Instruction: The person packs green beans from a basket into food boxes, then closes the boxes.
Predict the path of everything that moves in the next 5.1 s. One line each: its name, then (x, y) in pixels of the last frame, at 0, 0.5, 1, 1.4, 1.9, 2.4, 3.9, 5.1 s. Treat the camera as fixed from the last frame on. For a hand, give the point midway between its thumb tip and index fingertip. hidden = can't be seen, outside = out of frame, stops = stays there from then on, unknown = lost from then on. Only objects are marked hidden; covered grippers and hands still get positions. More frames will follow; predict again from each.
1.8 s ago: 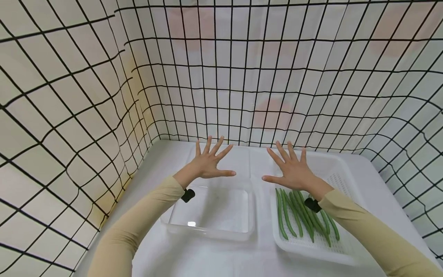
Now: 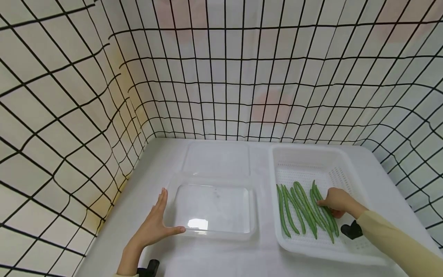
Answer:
green bean: (327, 208) (328, 202) (289, 179) (239, 178) (200, 197) (186, 209) stops
green bean: (323, 208) (323, 208) (323, 208) (323, 208) (323, 208) (323, 208) (323, 208) (314, 186)
right hand: (326, 205) (326, 198) (289, 175) (240, 174) (203, 193) (199, 198) (313, 188) (317, 190)

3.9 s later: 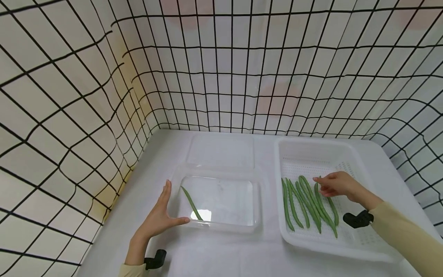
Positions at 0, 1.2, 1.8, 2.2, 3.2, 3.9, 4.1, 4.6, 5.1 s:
green bean: (332, 204) (322, 183) (286, 170) (246, 174) (195, 202) stops
right hand: (319, 183) (323, 185) (287, 170) (248, 173) (210, 192) (232, 174) (248, 167) (306, 171) (330, 189)

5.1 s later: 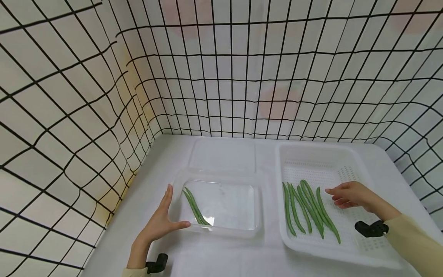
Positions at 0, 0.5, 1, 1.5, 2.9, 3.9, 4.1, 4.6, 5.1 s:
green bean: (325, 214) (324, 214) (324, 211) (311, 192) (212, 197) (205, 206) stops
right hand: (332, 192) (321, 205) (322, 201) (309, 179) (212, 186) (247, 167) (261, 164) (296, 171) (311, 186)

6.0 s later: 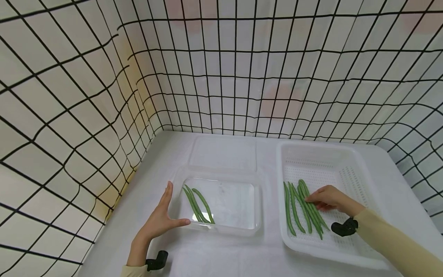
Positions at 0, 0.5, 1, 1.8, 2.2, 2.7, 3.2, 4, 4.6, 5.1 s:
green bean: (312, 204) (310, 192) (294, 185) (255, 184) (228, 191) (215, 203) stops
right hand: (310, 201) (310, 188) (295, 179) (255, 178) (229, 186) (230, 187) (253, 168) (310, 185) (313, 196) (308, 201)

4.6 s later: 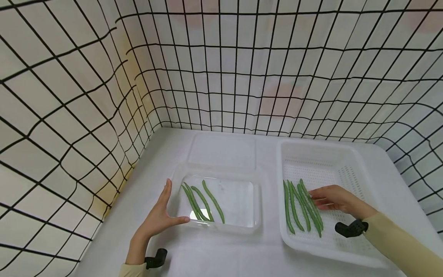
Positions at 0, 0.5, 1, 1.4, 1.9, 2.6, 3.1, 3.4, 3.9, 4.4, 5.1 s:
green bean: (311, 203) (310, 204) (308, 203) (312, 194) (305, 187) (275, 180) (240, 191) (225, 202) stops
right hand: (312, 195) (307, 199) (307, 199) (311, 189) (305, 183) (275, 175) (241, 183) (235, 187) (256, 176) (298, 175) (309, 199)

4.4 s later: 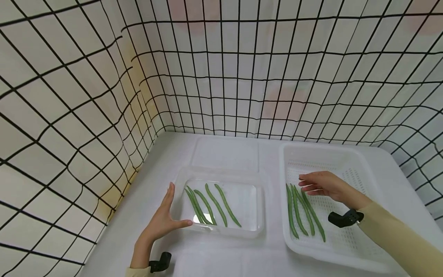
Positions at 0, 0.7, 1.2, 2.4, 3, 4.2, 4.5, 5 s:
green bean: (313, 214) (313, 214) (311, 214) (305, 192) (284, 185) (223, 205) stops
right hand: (301, 179) (312, 203) (308, 208) (304, 185) (283, 178) (242, 186) (249, 183) (274, 175)

